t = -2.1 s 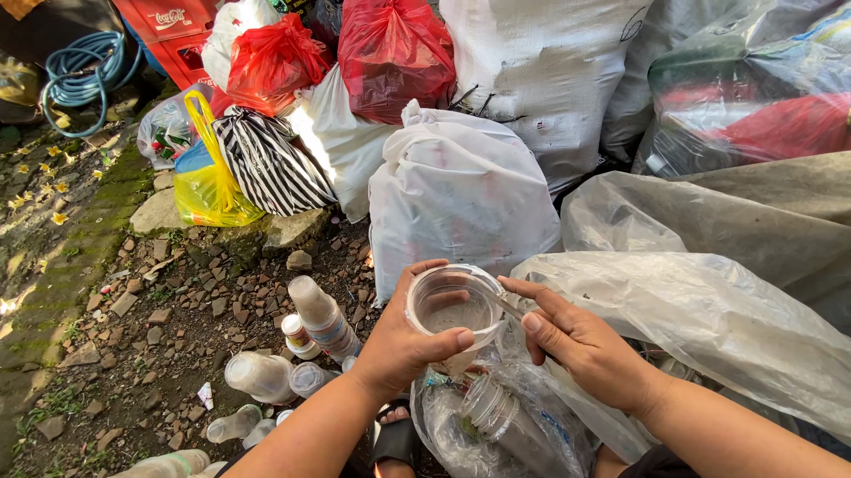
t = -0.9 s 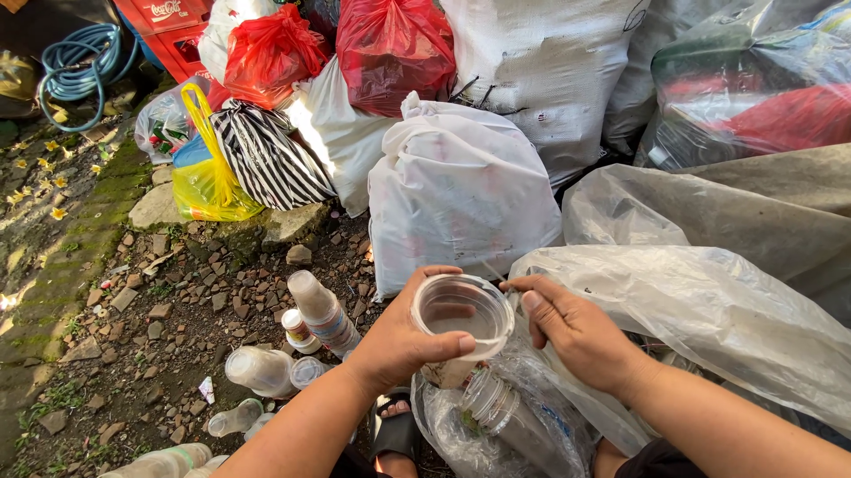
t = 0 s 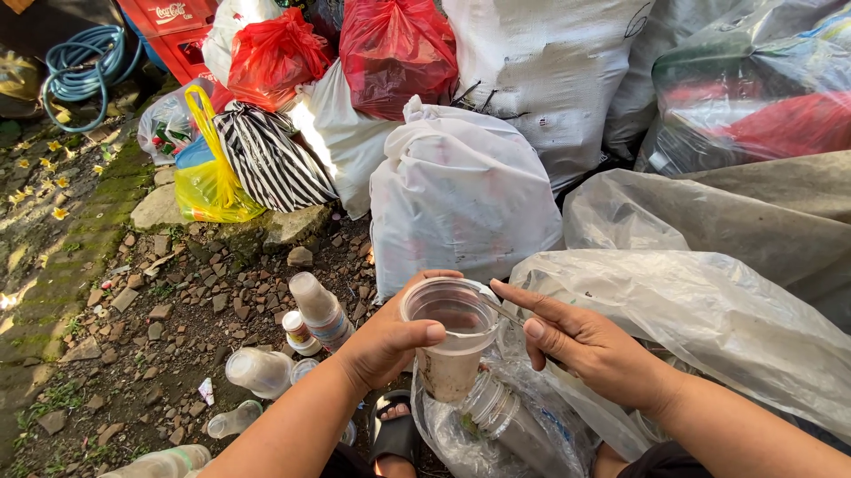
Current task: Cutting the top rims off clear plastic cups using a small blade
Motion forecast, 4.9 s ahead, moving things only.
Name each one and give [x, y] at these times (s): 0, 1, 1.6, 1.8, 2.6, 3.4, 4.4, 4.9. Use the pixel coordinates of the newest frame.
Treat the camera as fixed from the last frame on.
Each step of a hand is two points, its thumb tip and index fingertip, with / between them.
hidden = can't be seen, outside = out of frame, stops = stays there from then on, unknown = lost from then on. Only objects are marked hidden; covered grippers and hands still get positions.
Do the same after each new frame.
clear plastic cup: [449, 340] [451, 363] [469, 353] [458, 340] [472, 295] [455, 309] [440, 347] [441, 368]
left hand: [437, 336]/[456, 276] [416, 317]/[478, 303] [457, 384]/[477, 309] [450, 383]/[456, 297] [472, 320]/[452, 260] [486, 341]/[436, 260] [411, 315]/[434, 260] [402, 293]/[460, 286]
right hand: [528, 326]/[494, 289] [524, 318]/[493, 300] [537, 304]/[504, 292] [529, 326]/[497, 312] [537, 298]/[510, 284] [517, 321]/[495, 303] [525, 321]/[492, 290] [515, 335]/[481, 310]

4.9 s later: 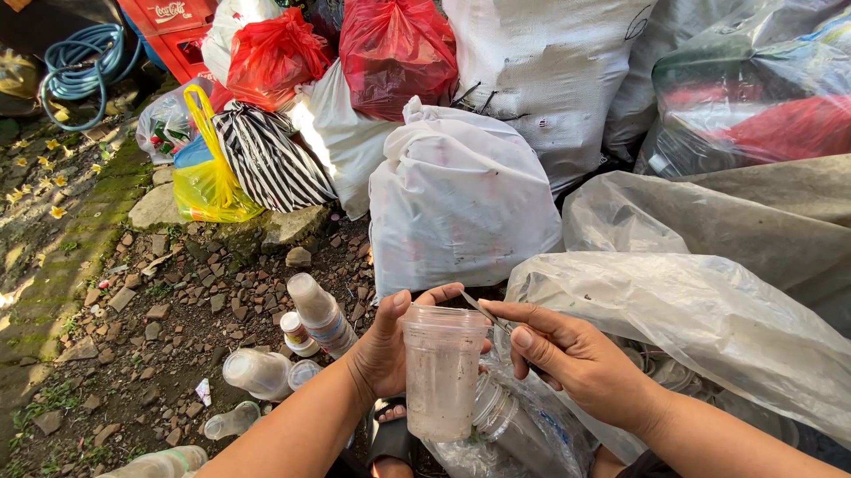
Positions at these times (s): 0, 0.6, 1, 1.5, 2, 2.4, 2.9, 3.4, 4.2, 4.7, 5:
clear plastic cup: [441, 370] [443, 361] [444, 356] [465, 403] outside outside [466, 443] [471, 380] [447, 379] [449, 358] [455, 375]
small red-handled knife: [529, 351] [548, 359] [533, 362] [535, 341] [556, 327] [553, 326] [568, 316] [564, 360] [519, 350] [527, 346] [511, 347]
left hand: [403, 295]/[461, 289] [406, 279]/[454, 293] [409, 275]/[472, 302] [441, 290]/[475, 323] [469, 370]/[453, 347] outside outside [430, 346]/[448, 333] [436, 315]/[454, 320] [447, 313]/[447, 305] [476, 341]/[446, 317]
right hand: [516, 338]/[482, 313] [530, 321]/[492, 294] [518, 336]/[485, 306] [523, 326]/[489, 305] [551, 306]/[525, 289] [548, 313]/[521, 300] [564, 295]/[538, 288] [542, 322]/[507, 305] [506, 337]/[476, 328] [516, 322]/[483, 299] [500, 344]/[474, 321]

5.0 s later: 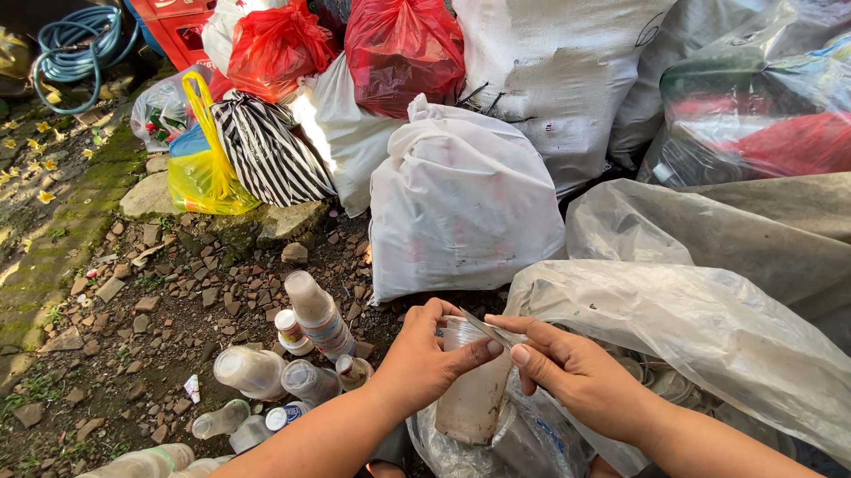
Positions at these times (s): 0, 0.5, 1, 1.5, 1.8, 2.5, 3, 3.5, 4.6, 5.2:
clear plastic cup: [473, 385] [469, 374] [468, 379] [463, 387] [465, 382] [466, 389] [463, 383] [467, 367] [465, 366] [466, 374]
small red-handled knife: [529, 357] [554, 367] [543, 363] [528, 364] [534, 361] [528, 362] [522, 356] [527, 339] [535, 355] [524, 348]
left hand: [494, 350]/[460, 323] [444, 314]/[462, 315] [457, 335]/[468, 331] [461, 344]/[461, 323] [446, 326]/[453, 329] [462, 332]/[462, 340] [469, 334]/[465, 341] [473, 332]/[475, 335] [442, 308]/[453, 319] [462, 329]/[463, 331]
right hand: [519, 354]/[490, 329] [537, 328]/[501, 317] [525, 348]/[496, 311] [516, 358]/[487, 342] [523, 344]/[490, 331] [516, 356]/[485, 340] [511, 349]/[486, 337] [514, 330]/[493, 317] [517, 332]/[488, 305] [513, 338]/[488, 326]

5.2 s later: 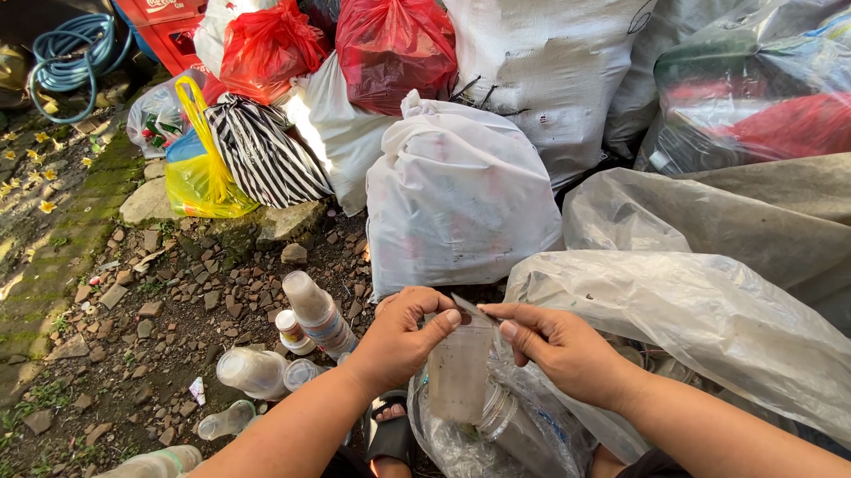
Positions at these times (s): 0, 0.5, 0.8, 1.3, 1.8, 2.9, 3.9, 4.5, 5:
small red-handled knife: [519, 339] [538, 351] [532, 347] [516, 336] [551, 325] [527, 342] [542, 323] [537, 354] [530, 357]
left hand: [456, 322]/[457, 324] [441, 305]/[452, 316] [439, 306]/[451, 318] [451, 315]/[453, 316] [451, 307]/[457, 319] [436, 308]/[450, 318] [447, 301]/[456, 311] [450, 314]/[452, 323] [451, 317]/[454, 329]
right hand: [507, 330]/[483, 319] [515, 317]/[485, 295] [514, 322]/[485, 310] [504, 329]/[481, 321] [534, 291]/[513, 282] [512, 324]/[487, 317] [527, 290]/[509, 282] [513, 322]/[486, 306] [505, 335]/[478, 321]

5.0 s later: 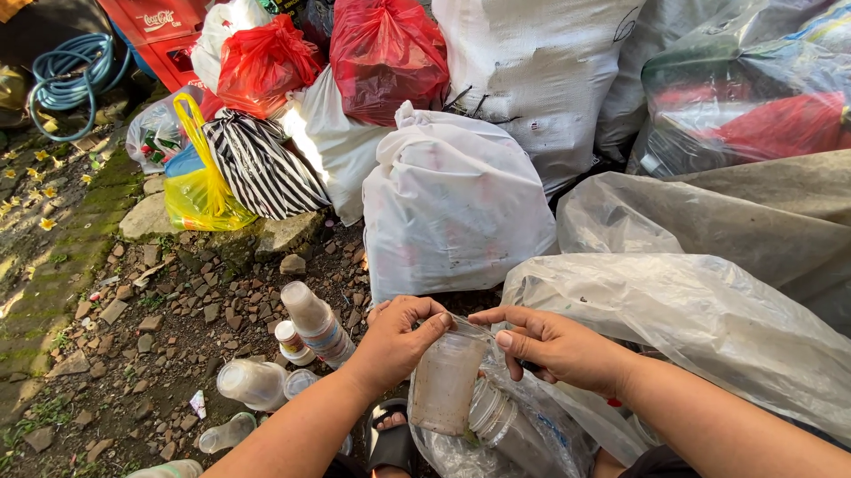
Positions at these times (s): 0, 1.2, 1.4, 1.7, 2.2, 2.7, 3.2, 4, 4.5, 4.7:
clear plastic cup: [447, 376] [449, 376] [448, 378] [448, 380] [457, 364] [453, 361] [474, 357] [460, 337] [466, 304] [473, 324]
small red-handled knife: [524, 358] [518, 353] [517, 354] [518, 355] [520, 329] [534, 345] [525, 337] [549, 340] stops
left hand: [446, 321]/[449, 333] [444, 319]/[449, 329] [446, 320]/[449, 329] [445, 321]/[448, 330] [450, 320]/[455, 327] [432, 306]/[443, 316] [442, 326]/[449, 325] [451, 328]/[449, 326] [462, 343]/[461, 338] [454, 334]/[452, 325]
right hand: [499, 337]/[472, 324] [497, 334]/[471, 328] [497, 335]/[471, 330] [496, 337]/[473, 331] [507, 313]/[488, 306] [512, 317]/[482, 306] [506, 321]/[480, 311] [526, 305]/[503, 294] [517, 314]/[500, 299] [519, 313]/[498, 285]

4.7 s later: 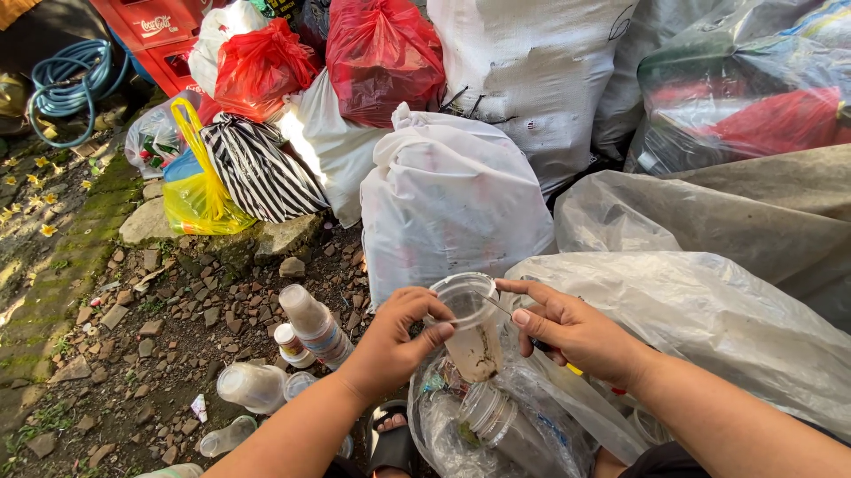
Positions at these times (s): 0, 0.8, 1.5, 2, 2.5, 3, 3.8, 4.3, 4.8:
clear plastic cup: [471, 325] [465, 368] [460, 372] [452, 369] [451, 361] [450, 354] [467, 298] [334, 222] outside
small red-handled knife: [543, 341] [534, 341] [533, 343] [516, 344] [503, 338] [530, 341] [547, 307] [577, 296] [555, 267]
left hand: [452, 336]/[449, 327] [433, 316]/[440, 323] [431, 315]/[441, 322] [463, 333]/[453, 323] [460, 326]/[453, 331] [443, 319]/[444, 319] [451, 338]/[431, 311] [316, 272]/[303, 257] outside
right hand: [518, 314]/[496, 286] [514, 321]/[486, 307] [513, 321]/[486, 313] [499, 334]/[474, 325] [490, 334]/[470, 322] [505, 311]/[481, 292] [512, 302]/[514, 294] [540, 276]/[542, 249] unknown

